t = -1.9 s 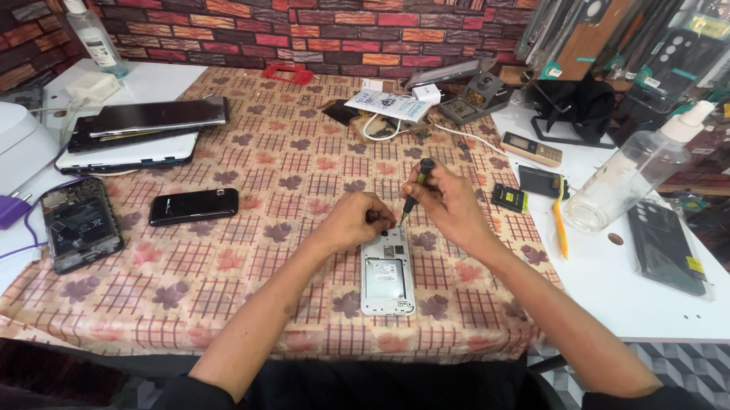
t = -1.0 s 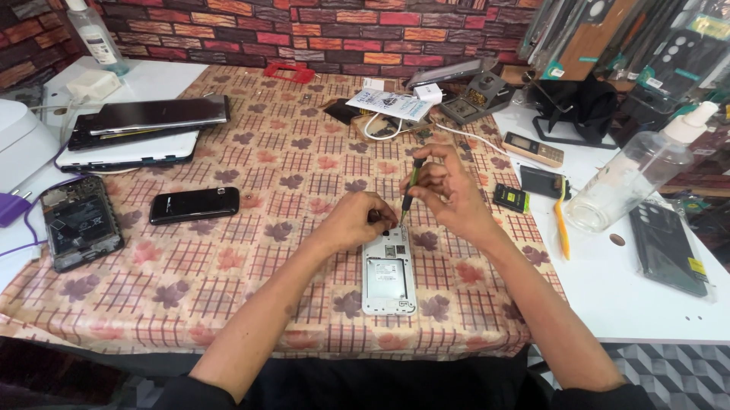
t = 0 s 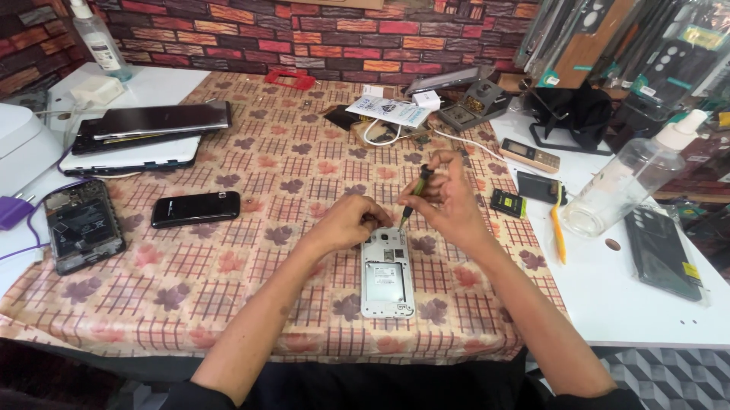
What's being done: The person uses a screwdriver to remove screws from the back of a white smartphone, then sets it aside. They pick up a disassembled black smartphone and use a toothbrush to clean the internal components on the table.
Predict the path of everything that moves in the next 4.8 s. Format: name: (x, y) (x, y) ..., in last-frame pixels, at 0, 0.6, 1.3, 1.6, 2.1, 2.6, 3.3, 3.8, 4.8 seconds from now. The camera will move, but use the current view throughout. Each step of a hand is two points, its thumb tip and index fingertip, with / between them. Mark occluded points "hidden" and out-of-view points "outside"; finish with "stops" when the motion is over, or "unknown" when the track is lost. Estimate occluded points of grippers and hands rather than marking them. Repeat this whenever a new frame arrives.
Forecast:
black and green screwdriver: (415, 194) (408, 194) (408, 194) (411, 192) (425, 205) (429, 189) (429, 182) (434, 178) (434, 174)
left hand: (369, 225)/(388, 221) (382, 231)/(395, 228) (379, 230)/(391, 227) (379, 230)/(390, 225) (367, 229)/(373, 224) (389, 241)/(401, 227) (396, 240)/(402, 230) (397, 226)/(403, 208) (395, 221)/(390, 217)
right hand: (404, 197)/(427, 169) (402, 198)/(416, 165) (403, 202)/(417, 163) (407, 201)/(425, 158) (425, 226)/(423, 180) (428, 200)/(443, 153) (429, 189)/(451, 147) (434, 180)/(460, 144) (430, 180)/(461, 143)

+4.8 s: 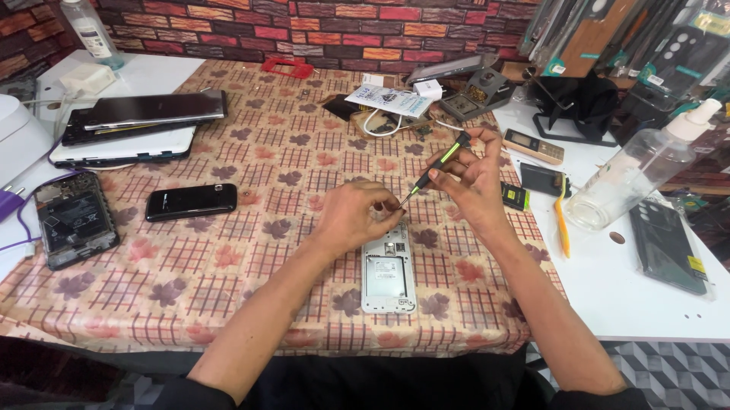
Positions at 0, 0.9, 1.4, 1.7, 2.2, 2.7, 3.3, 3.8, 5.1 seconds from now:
black and green screwdriver: (437, 166) (392, 179) (374, 184) (382, 182) (382, 183) (382, 182) (382, 182) (384, 183) (379, 188)
left hand: (396, 214)/(391, 210) (351, 225)/(360, 217) (349, 226)/(358, 218) (346, 225)/(359, 218) (348, 226)/(359, 219) (347, 227)/(360, 218) (347, 227)/(359, 219) (347, 227)/(360, 220) (349, 257)/(360, 218)
right hand: (432, 173)/(464, 135) (391, 189)/(411, 143) (373, 193)/(388, 147) (379, 191)/(398, 145) (378, 193)/(396, 146) (378, 192)/(398, 147) (378, 192)/(398, 147) (380, 194)/(401, 148) (371, 188)/(393, 155)

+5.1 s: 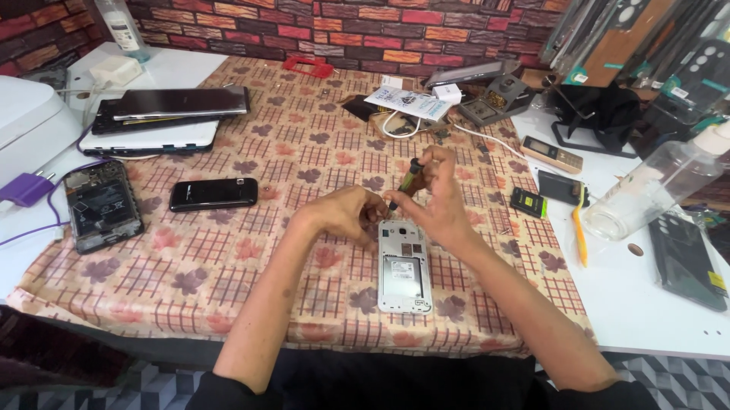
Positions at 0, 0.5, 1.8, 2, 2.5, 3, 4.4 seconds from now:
black and green screwdriver: (403, 188) (427, 181) (446, 234) (447, 234) (443, 241) (442, 244) (445, 248)
left hand: (368, 255)/(380, 217) (374, 260)/(384, 222) (394, 259)/(406, 222) (400, 273)/(423, 219) (373, 299)/(428, 239) (378, 300)/(429, 239) (382, 304)/(429, 241)
right hand: (394, 187)/(419, 156) (416, 184)/(447, 150) (436, 243)/(460, 193) (435, 243)/(461, 194) (430, 254)/(459, 203) (430, 260)/(458, 208) (433, 266)/(462, 215)

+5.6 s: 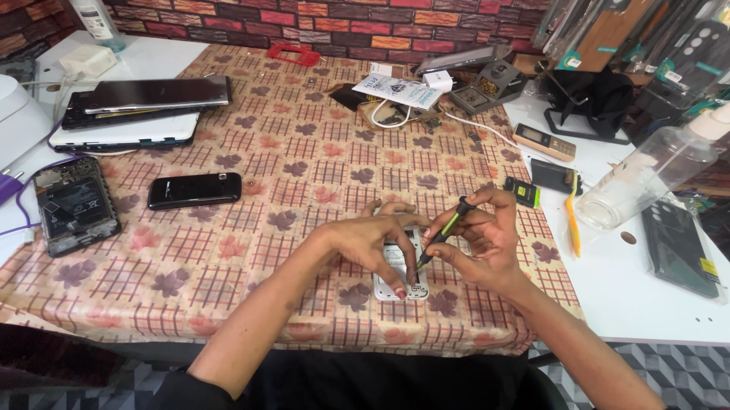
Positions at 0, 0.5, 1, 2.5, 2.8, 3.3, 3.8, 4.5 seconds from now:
black and green screwdriver: (443, 233) (442, 234) (443, 235) (433, 254) (428, 261) (439, 250) (431, 259) (431, 253)
left hand: (391, 303)/(408, 277) (393, 301)/(410, 279) (392, 299)/(407, 280) (384, 304)/(405, 273) (382, 303)/(410, 274) (382, 302)/(416, 262) (397, 232)/(406, 209) (389, 211)/(398, 205)
right hand: (435, 249)/(469, 202) (434, 249)/(468, 203) (435, 249)/(469, 202) (438, 271)/(445, 233) (435, 281)/(444, 245) (420, 281)/(442, 225) (438, 278)/(455, 243) (428, 278)/(452, 242)

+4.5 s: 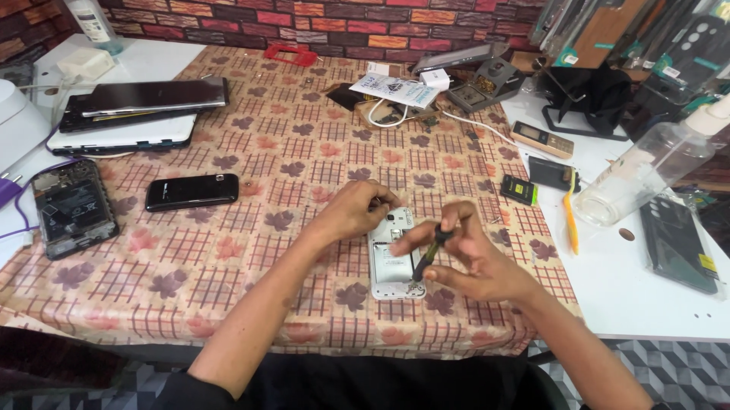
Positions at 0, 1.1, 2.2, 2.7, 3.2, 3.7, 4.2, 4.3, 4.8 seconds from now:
black and green screwdriver: (430, 253) (386, 170) (384, 176) (383, 180) (388, 175) (390, 174) (387, 178) (387, 176) (393, 175)
left hand: (388, 212)/(397, 205) (368, 205)/(373, 195) (369, 209)/(370, 205) (372, 210)/(370, 201) (372, 208)/(375, 200) (362, 211)/(373, 203) (367, 214)/(369, 208) stops
right hand: (427, 277)/(451, 241) (372, 185)/(398, 128) (372, 192)/(395, 141) (373, 197)/(385, 150) (378, 194)/(394, 147) (381, 191)/(401, 144) (380, 197)/(394, 148) (382, 191)/(394, 147) (397, 182)/(409, 141)

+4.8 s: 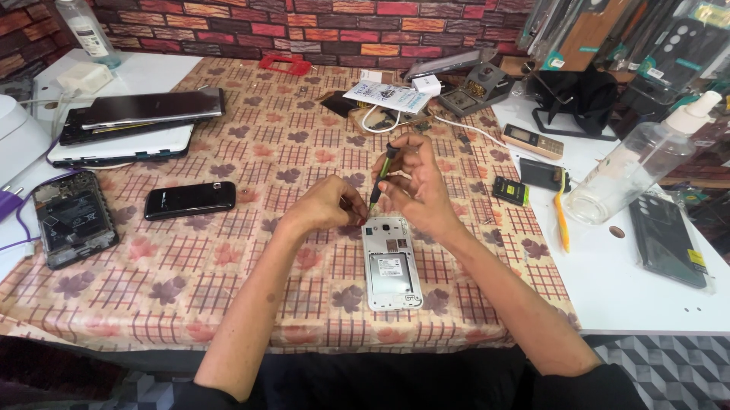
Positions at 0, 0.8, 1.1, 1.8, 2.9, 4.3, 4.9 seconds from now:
black and green screwdriver: (381, 179) (462, 129) (450, 140) (408, 175) (420, 170) (413, 182) (412, 182)
left hand: (356, 222)/(363, 214) (412, 235)/(418, 232) (397, 221)/(412, 210) (377, 258)/(382, 221) (383, 249)/(392, 203) (383, 258)/(385, 215) (382, 262)/(384, 220)
right hand: (385, 186)/(395, 145) (457, 133)/(497, 92) (440, 150)/(472, 101) (401, 184)/(412, 140) (408, 180)/(437, 135) (412, 186)/(422, 153) (408, 186)/(421, 153)

